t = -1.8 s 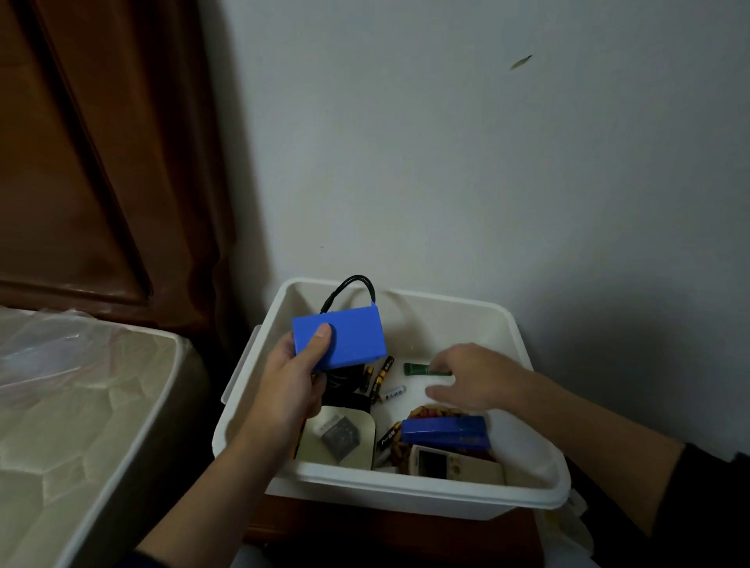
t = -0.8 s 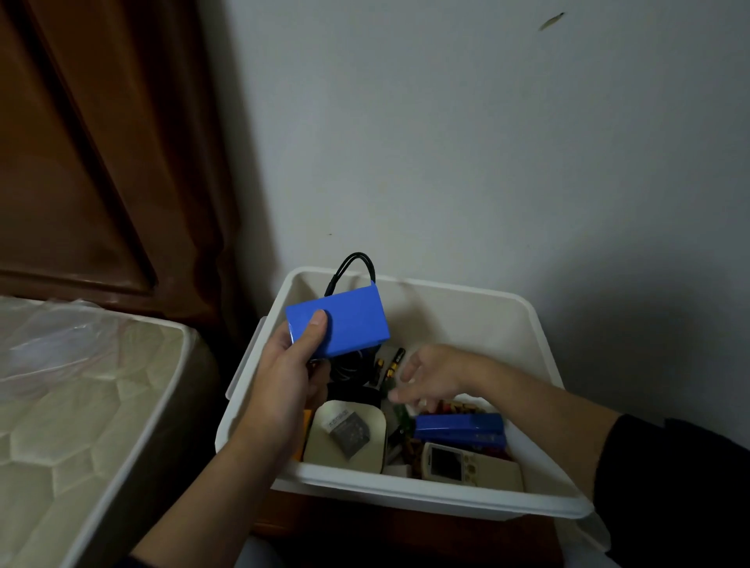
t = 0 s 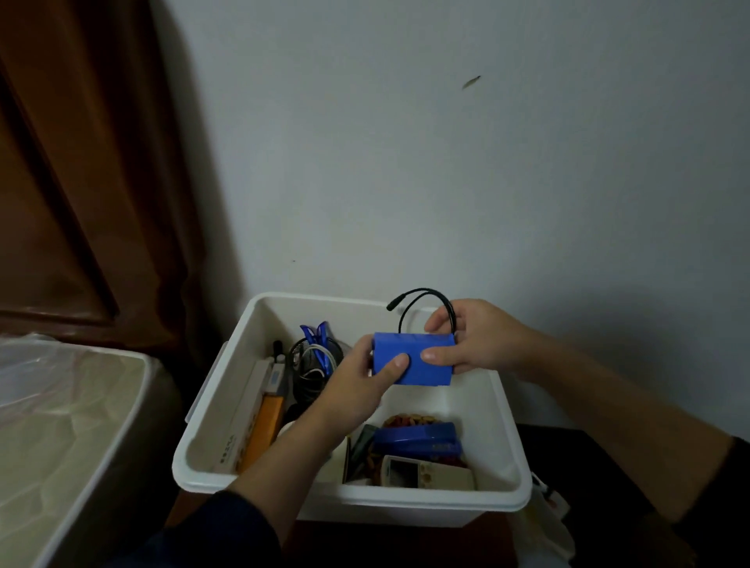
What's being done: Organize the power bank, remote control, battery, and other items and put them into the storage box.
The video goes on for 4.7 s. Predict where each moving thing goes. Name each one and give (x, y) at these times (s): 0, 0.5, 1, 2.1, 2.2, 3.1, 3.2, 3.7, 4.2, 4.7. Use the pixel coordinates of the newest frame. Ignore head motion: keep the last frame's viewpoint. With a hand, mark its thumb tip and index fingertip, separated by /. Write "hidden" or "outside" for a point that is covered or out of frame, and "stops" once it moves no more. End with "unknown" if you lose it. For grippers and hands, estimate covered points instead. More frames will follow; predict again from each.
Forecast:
blue power bank with black cable: (414, 358) (414, 382) (408, 388) (432, 359) (436, 357) (412, 396) (412, 396) (407, 398) stops
left hand: (405, 351)/(401, 340) (383, 404)/(378, 382) (370, 422)/(378, 401) (381, 368)/(383, 383) (378, 376)/(380, 389) (373, 401)/(374, 386) (377, 394)/(378, 384) (363, 403)/(364, 379) (358, 417)/(361, 410) (360, 419)/(364, 404)
right hand: (424, 358)/(430, 333) (417, 369)/(429, 356) (420, 373)/(422, 381) (435, 329)/(423, 326) (438, 327)/(431, 333) (427, 377)/(430, 378) (428, 383)/(433, 379) (415, 368)/(401, 358) (383, 397)/(383, 369) (414, 431)/(394, 419)

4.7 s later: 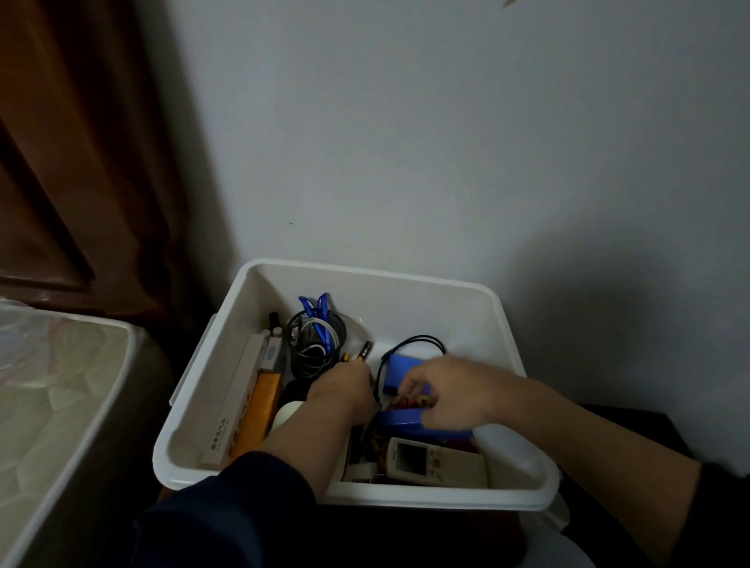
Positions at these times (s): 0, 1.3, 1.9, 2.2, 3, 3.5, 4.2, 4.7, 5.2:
blue power bank with black cable: (414, 376) (425, 379) (430, 379) stops
small green tube: hidden (367, 423) (367, 423) (352, 418) (311, 402) (276, 435) hidden hidden hidden
left hand: (364, 398)/(368, 381) (365, 365)/(379, 346) (296, 408)/(328, 364) (306, 409)/(326, 361) (213, 347)/(204, 316) (256, 364)/(262, 326) (326, 321)/(336, 318) (332, 349)/(335, 320) (332, 355)/(322, 330)
right hand: (424, 415)/(402, 400) (420, 389)/(405, 367) (382, 370)/(389, 366) (356, 421)/(380, 402) (325, 379)/(328, 377) (337, 384)/(329, 378) (366, 415)/(371, 400) (367, 353)/(374, 349) (350, 364)/(351, 354)

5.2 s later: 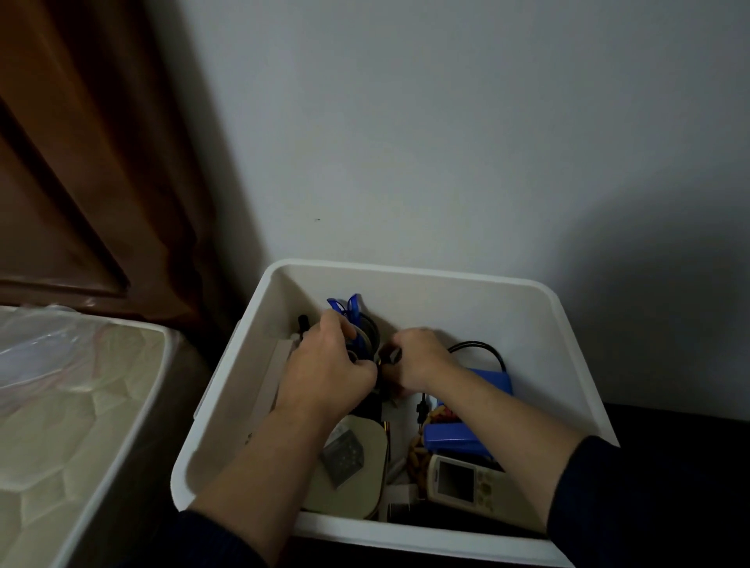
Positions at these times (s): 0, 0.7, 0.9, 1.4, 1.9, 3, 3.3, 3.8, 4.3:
black and gold battery: (391, 355) (395, 365) (383, 371) (383, 350) (378, 348) stops
black and gold battery: (382, 387) (382, 387) (387, 374) (397, 345) (403, 334) (378, 354) (378, 361) stops
left hand: (364, 363)/(352, 336) (336, 367)/(347, 354) (338, 365)/(347, 350) (338, 363)/(344, 347) (341, 363)/(348, 347) (342, 358)/(349, 343) (354, 353)/(349, 331) (357, 327)/(366, 288) (382, 348)/(379, 280)
right hand: (385, 370)/(386, 358) (388, 384)/(388, 363) (372, 386)/(373, 364) (399, 350)/(402, 344) (390, 341)/(399, 346) (380, 365)/(390, 363) (388, 368)/(395, 362) (402, 320)/(406, 325) (390, 345)/(383, 329)

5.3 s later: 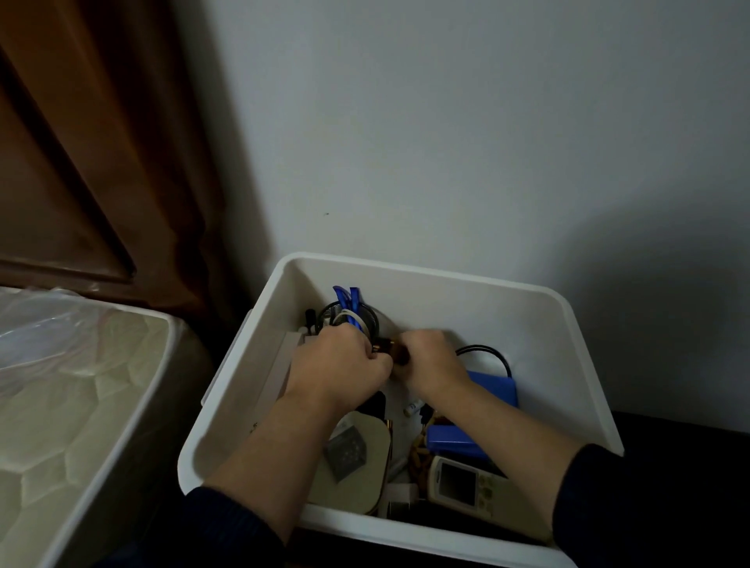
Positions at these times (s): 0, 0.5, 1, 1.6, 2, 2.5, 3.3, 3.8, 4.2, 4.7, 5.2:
white battery: (412, 408) (409, 408) (396, 370) (378, 368) (380, 370) stops
black and gold battery: (396, 375) (396, 375) hidden hidden hidden (421, 354) (385, 377) stops
left hand: (378, 355)/(356, 376) (388, 385)/(369, 400) (374, 391)/(362, 394) (366, 397)/(371, 384) (372, 396)/(375, 374) (382, 401)/(383, 389) (361, 392)/(355, 385) (354, 393)/(344, 374) (359, 394)/(344, 394) (359, 393)/(346, 391) (372, 394)/(359, 388)
right hand: (392, 363)/(398, 364) (410, 414)/(419, 388) (400, 379)/(395, 371) (382, 386)/(388, 373) (392, 364)/(399, 364) (430, 367)/(435, 364) (393, 384)/(391, 379) (402, 392)/(405, 388) (397, 433)/(408, 418) (396, 377)/(405, 374) (402, 390)/(399, 378)

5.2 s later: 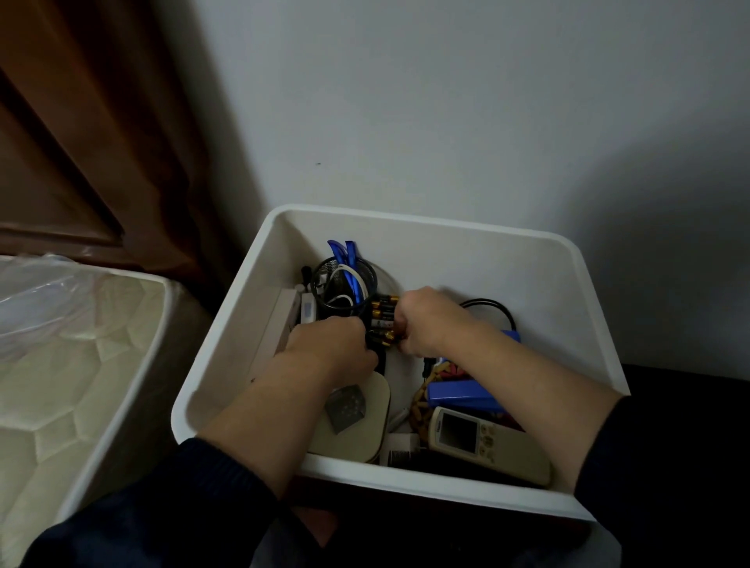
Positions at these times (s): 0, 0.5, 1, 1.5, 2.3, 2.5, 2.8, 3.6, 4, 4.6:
white plug charger: (402, 443) (402, 443) hidden hidden hidden (398, 442) (424, 372) (413, 294) (404, 298) (422, 302)
left hand: (371, 349)/(358, 343) (373, 354)/(369, 337) (367, 353)/(363, 351) (368, 352)/(363, 354) (369, 350)/(362, 351) (370, 350)/(362, 352) (367, 353)/(362, 353) (380, 353)/(381, 337) (378, 356)/(378, 342) (373, 373)/(361, 364)
right hand: (403, 345)/(400, 333) (408, 338)/(404, 327) (390, 451)/(410, 422) (390, 438)/(408, 404) (389, 437)/(424, 413) (389, 438)/(429, 426) (411, 361)/(424, 360) (416, 295)/(403, 275) (423, 301)/(406, 290) (395, 441)/(415, 406)

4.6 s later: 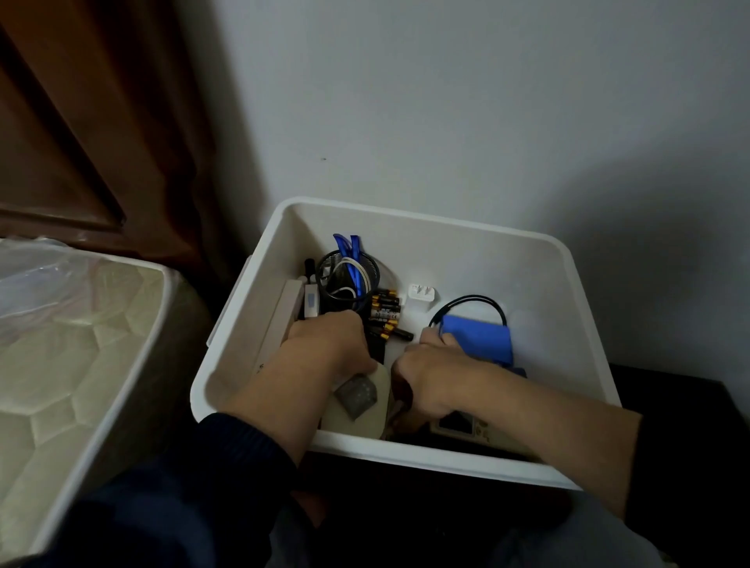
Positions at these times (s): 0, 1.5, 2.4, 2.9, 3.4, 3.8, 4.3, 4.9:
left hand: (374, 362)/(362, 354) (373, 361)/(359, 353) (373, 360)/(360, 350) (402, 283)/(396, 315) (366, 253)/(362, 280) (355, 248)/(349, 275) stops
right hand: (394, 427)/(412, 394) (384, 421)/(398, 372) (389, 377)/(396, 359) (395, 324)/(392, 293) (405, 316)/(408, 311) (415, 325)/(412, 319) (413, 313)/(402, 304) (395, 337)/(397, 324)

